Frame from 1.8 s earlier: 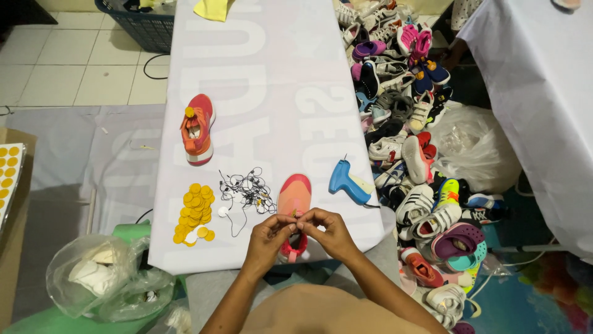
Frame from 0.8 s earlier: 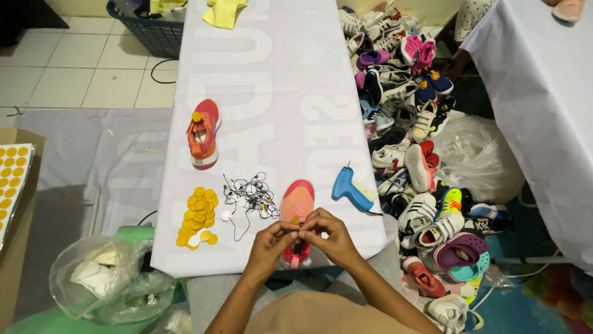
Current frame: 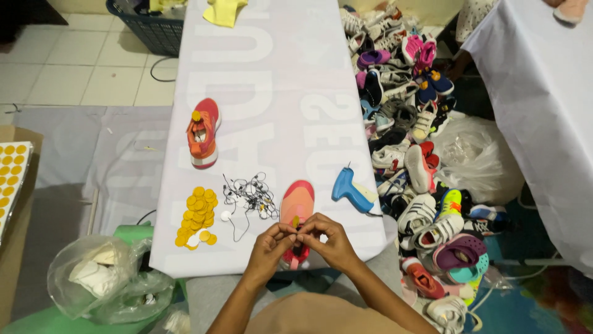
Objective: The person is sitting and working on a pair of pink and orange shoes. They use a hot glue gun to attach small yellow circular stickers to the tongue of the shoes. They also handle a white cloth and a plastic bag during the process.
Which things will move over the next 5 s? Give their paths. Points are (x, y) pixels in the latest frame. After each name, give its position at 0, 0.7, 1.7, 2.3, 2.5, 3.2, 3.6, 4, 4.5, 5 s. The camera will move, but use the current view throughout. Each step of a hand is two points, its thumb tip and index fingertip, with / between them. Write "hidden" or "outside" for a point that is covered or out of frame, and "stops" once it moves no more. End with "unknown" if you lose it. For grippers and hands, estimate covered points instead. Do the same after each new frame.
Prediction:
round yellow tag with black string: (296, 223) (292, 219) (296, 229) (297, 229) (301, 235) stops
left hand: (293, 240)/(296, 234) (308, 236)/(311, 233) (297, 246)/(301, 242) (301, 246)/(305, 239) (300, 244)/(301, 237) (297, 239)/(300, 237) (297, 237)/(298, 235) (295, 236)/(295, 233) (295, 235)/(298, 231) (296, 240)/(297, 237)
right hand: (300, 239)/(301, 239) (317, 235)/(317, 238) (306, 245)/(304, 245) (307, 247)/(307, 244) (308, 245)/(304, 236) (304, 241)/(300, 231) (304, 239)/(303, 230) (305, 237)/(303, 231) (303, 238)/(303, 227) (302, 239)/(304, 235)

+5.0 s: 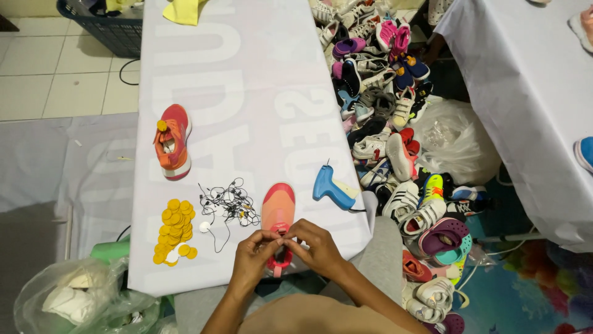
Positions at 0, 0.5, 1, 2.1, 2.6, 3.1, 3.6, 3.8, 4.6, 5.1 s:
round yellow tag with black string: (282, 238) (281, 240) (282, 238) (279, 239) (279, 238) (282, 237) (285, 237) (291, 239) (294, 227) (297, 224)
left hand: (280, 243)/(281, 241) (278, 244)/(280, 240) (279, 244)/(280, 242) (275, 241)/(278, 237) (276, 237)/(280, 235) (277, 239)/(282, 237) (278, 243)/(281, 238) (287, 251)/(290, 246) (285, 247)/(275, 225) (296, 226)/(299, 224)
right hand: (285, 243)/(287, 240) (286, 245)/(287, 244) (291, 241)/(288, 241) (289, 241)/(286, 240) (287, 245)/(282, 241) (287, 242)/(284, 240) (291, 242)/(284, 231) (289, 243)/(285, 235) (322, 224)/(319, 222) (319, 219)/(315, 209)

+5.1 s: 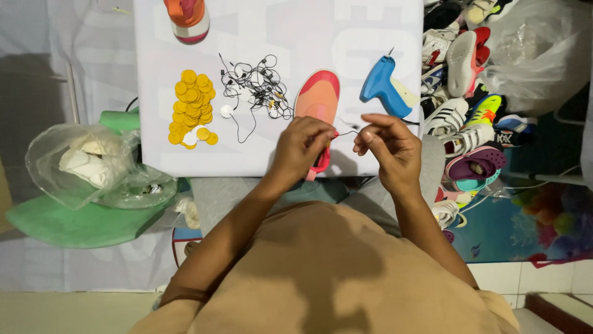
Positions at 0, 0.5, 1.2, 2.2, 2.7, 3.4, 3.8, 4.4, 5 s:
pink and orange sneaker: (316, 122) (315, 122) (316, 117) (318, 123) (318, 130) stops
round yellow tag with black string: (335, 134) (318, 131) hidden (320, 158) (327, 154) (334, 147) (332, 148) (332, 144) (328, 143)
left hand: (332, 136)/(336, 134) (315, 117)/(316, 107) (336, 141)/(348, 136) (326, 144)/(330, 134) (329, 150)/(333, 141) (326, 150)/(333, 146) (323, 150)/(330, 148) (326, 154)/(324, 145) (323, 157)/(315, 147)
right hand: (367, 134)/(364, 120) (372, 142)/(369, 134) (332, 170)/(329, 166) (316, 171)/(307, 162) (325, 171)/(323, 157) (334, 156)/(328, 139) stops

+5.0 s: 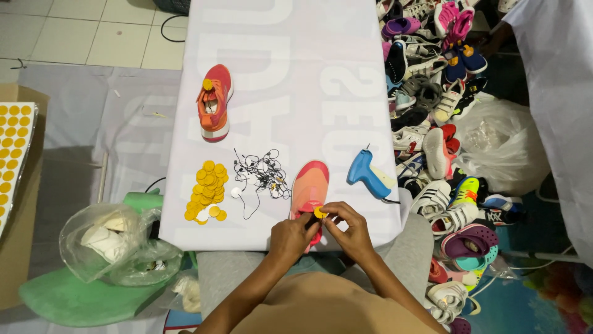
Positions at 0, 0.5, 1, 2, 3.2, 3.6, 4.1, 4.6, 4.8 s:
left hand: (317, 225)/(310, 217) (314, 227)/(314, 224) (317, 224)/(315, 222) (308, 234)/(308, 219) (309, 230)/(310, 228) (307, 234)/(309, 233) (305, 238)/(307, 236) stops

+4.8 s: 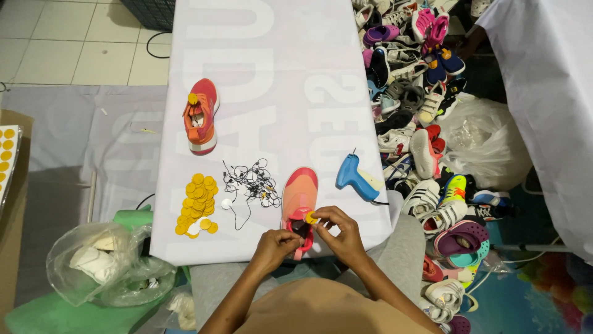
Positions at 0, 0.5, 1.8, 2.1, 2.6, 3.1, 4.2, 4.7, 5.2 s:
left hand: (300, 246)/(300, 242) (298, 246)/(298, 240) (300, 246)/(303, 244) (298, 244)/(302, 241) (295, 240)/(298, 232) (299, 252)/(302, 247) (303, 245)/(303, 243) (303, 245)/(303, 238) (249, 233)/(251, 233)
right hand: (314, 225)/(312, 215) (317, 221)/(316, 213) (309, 231)/(302, 220) (312, 228)/(307, 217) (317, 225)/(314, 213) (321, 221)/(317, 213) (318, 226)/(315, 213) (317, 227)/(315, 212) (324, 220)/(329, 209)

